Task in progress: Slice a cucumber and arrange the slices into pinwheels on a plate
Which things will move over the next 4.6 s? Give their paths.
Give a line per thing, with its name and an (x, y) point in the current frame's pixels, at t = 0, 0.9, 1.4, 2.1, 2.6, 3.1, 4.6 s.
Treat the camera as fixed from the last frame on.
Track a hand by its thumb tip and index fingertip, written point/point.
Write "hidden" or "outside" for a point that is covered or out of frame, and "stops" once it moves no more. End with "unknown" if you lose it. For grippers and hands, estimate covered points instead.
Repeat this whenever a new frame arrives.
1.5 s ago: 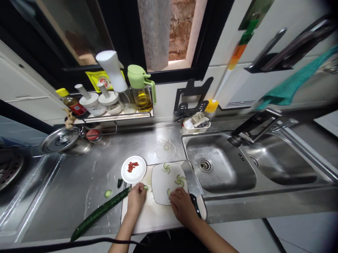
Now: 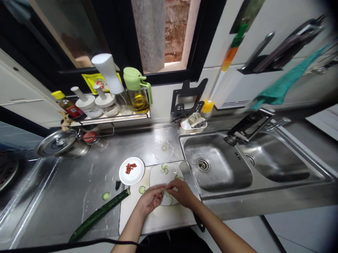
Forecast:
thin cucumber slice: (142, 190) (142, 190) (142, 190) (142, 190) (142, 190) (143, 188) (160, 191)
left hand: (163, 189)/(164, 185) (163, 198)/(166, 199) (163, 198)/(166, 198) (158, 195)/(160, 196) (139, 192)/(140, 192) (140, 190)/(141, 191) (158, 189)/(158, 187)
right hand: (168, 189)/(166, 190) (171, 190)/(170, 193) (172, 191)/(171, 194) (173, 190)/(173, 193) (174, 197)/(173, 200) (174, 198)/(173, 200) (161, 192)/(159, 193)

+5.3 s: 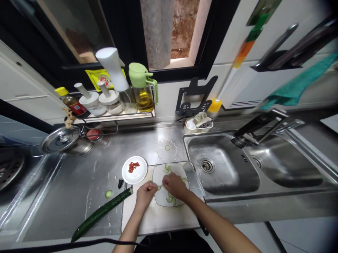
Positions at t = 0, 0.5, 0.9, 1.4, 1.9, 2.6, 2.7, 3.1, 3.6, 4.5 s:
thin cucumber slice: (145, 189) (145, 189) (145, 189) (145, 189) (145, 189) (147, 189) (150, 190) (154, 190) (156, 191) (159, 184)
left hand: (157, 187)/(156, 189) (153, 184)/(155, 186) (152, 184)/(154, 184) (151, 184)/(153, 184) (142, 191)/(142, 189) (146, 190)/(146, 189) (148, 190)/(148, 191) (152, 192)/(153, 192) (155, 187)/(155, 190) (155, 182)/(157, 183)
right hand: (166, 184)/(164, 185) (163, 179)/(162, 183) (162, 180)/(162, 182) (161, 180)/(161, 182) (165, 190)/(165, 193) (163, 194)/(161, 196) (162, 193)/(159, 193) (158, 192)/(156, 193) (161, 193)/(160, 195) (163, 189)/(160, 189)

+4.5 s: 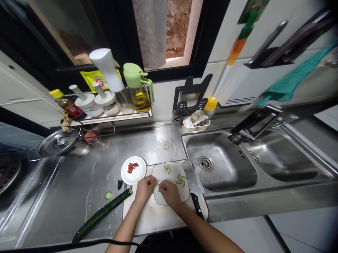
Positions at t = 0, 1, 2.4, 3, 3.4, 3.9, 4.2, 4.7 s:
small red chili piece: hidden hidden (129, 171) (137, 176) (157, 182) stops
left hand: (154, 182)/(156, 182) (154, 179)/(156, 179) (131, 171)/(131, 172) (136, 175)/(137, 178) (156, 182)/(157, 187) (155, 183)/(159, 184) stops
right hand: (163, 188)/(159, 189) (163, 185)/(159, 187) (165, 192)/(163, 196) (165, 192)/(163, 196) (165, 187)/(162, 189) (163, 184)/(158, 183) stops

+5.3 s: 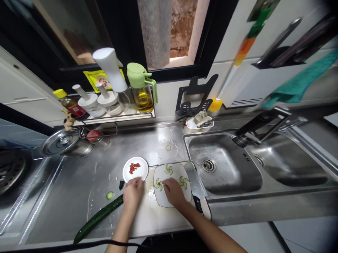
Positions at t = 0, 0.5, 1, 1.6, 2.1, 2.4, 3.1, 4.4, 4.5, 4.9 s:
small red chili piece: hidden (130, 173) (131, 174) (169, 171) stops
small red chili piece: hidden hidden hidden hidden hidden hidden (132, 172) (158, 180) (167, 181) (184, 184)
left hand: (140, 181)/(141, 179) (130, 174)/(129, 174) (130, 175)/(131, 175) (167, 171)/(168, 173) (167, 170)/(169, 174) (167, 170)/(169, 173) (135, 175)/(136, 176) (155, 181)/(156, 185) (166, 182)/(167, 187) (182, 184)/(183, 187)
right hand: (167, 185)/(162, 185) (167, 187)/(163, 188) (167, 188)/(164, 189) (176, 177)/(172, 174) (174, 174)/(170, 171) (174, 174)/(170, 171) (175, 182)/(171, 180) (185, 189)/(180, 187) (189, 189)/(184, 187) (191, 188)/(187, 186)

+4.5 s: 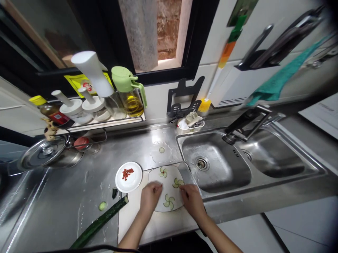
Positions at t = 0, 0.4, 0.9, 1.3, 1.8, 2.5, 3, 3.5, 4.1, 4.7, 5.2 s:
small red chili piece: (162, 185) (179, 186) stops
small red chili piece: hidden hidden hidden hidden hidden hidden (124, 178) (125, 178) (128, 182) (169, 200) (169, 202)
left hand: (160, 186)/(161, 190) (176, 186)/(178, 189) (177, 184)/(179, 187) (177, 185)/(179, 187) (177, 187)/(178, 188) (131, 182)/(132, 185) (124, 181)/(125, 182) (125, 180)/(125, 181) (127, 183)/(127, 185) (166, 203)/(167, 207) (166, 203)/(168, 206)
right hand: (183, 191)/(179, 189) (186, 189)/(181, 187) (184, 187)/(179, 184) (183, 186)/(178, 184) (184, 186)/(179, 184) (178, 188)/(174, 187) (176, 191)/(171, 191) (175, 192)/(171, 191) (176, 192)/(172, 193) (177, 202)/(173, 202) (176, 205)/(170, 203)

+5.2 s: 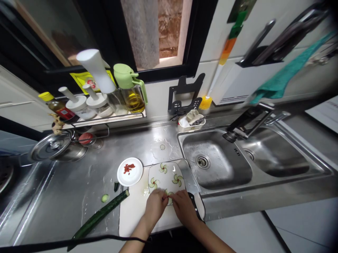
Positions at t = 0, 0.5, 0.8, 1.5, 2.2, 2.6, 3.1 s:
square white plate: (166, 184) (166, 184) (166, 184) (166, 184) (162, 185) stops
thin cucumber slice: (153, 181) (153, 181) (153, 181) (153, 181) (146, 182) (141, 184) (142, 183)
thin cucumber slice: (155, 186) (155, 186) (155, 186) (155, 186) (148, 188) (143, 191) (144, 189)
small red chili piece: (155, 183) (155, 183) (155, 183) (155, 183) (147, 184) (143, 187) (144, 185)
small red chili piece: (163, 169) (163, 169) (163, 169) (163, 169) (159, 167) stops
small red chili piece: (168, 196) (168, 196) (168, 196) (168, 196) (164, 199) (161, 204) (162, 201)
left hand: (166, 197)/(167, 200) (166, 197)/(168, 200) (158, 195)/(160, 194) (157, 196)/(154, 191) (150, 199)/(148, 192) (144, 204)/(143, 195) (145, 202)/(145, 192)
right hand: (175, 200)/(169, 197) (175, 199)/(169, 197) (179, 197)/(174, 193) (183, 188)/(183, 181) (177, 188)/(181, 181) (175, 193)/(179, 180) (176, 192)/(176, 176)

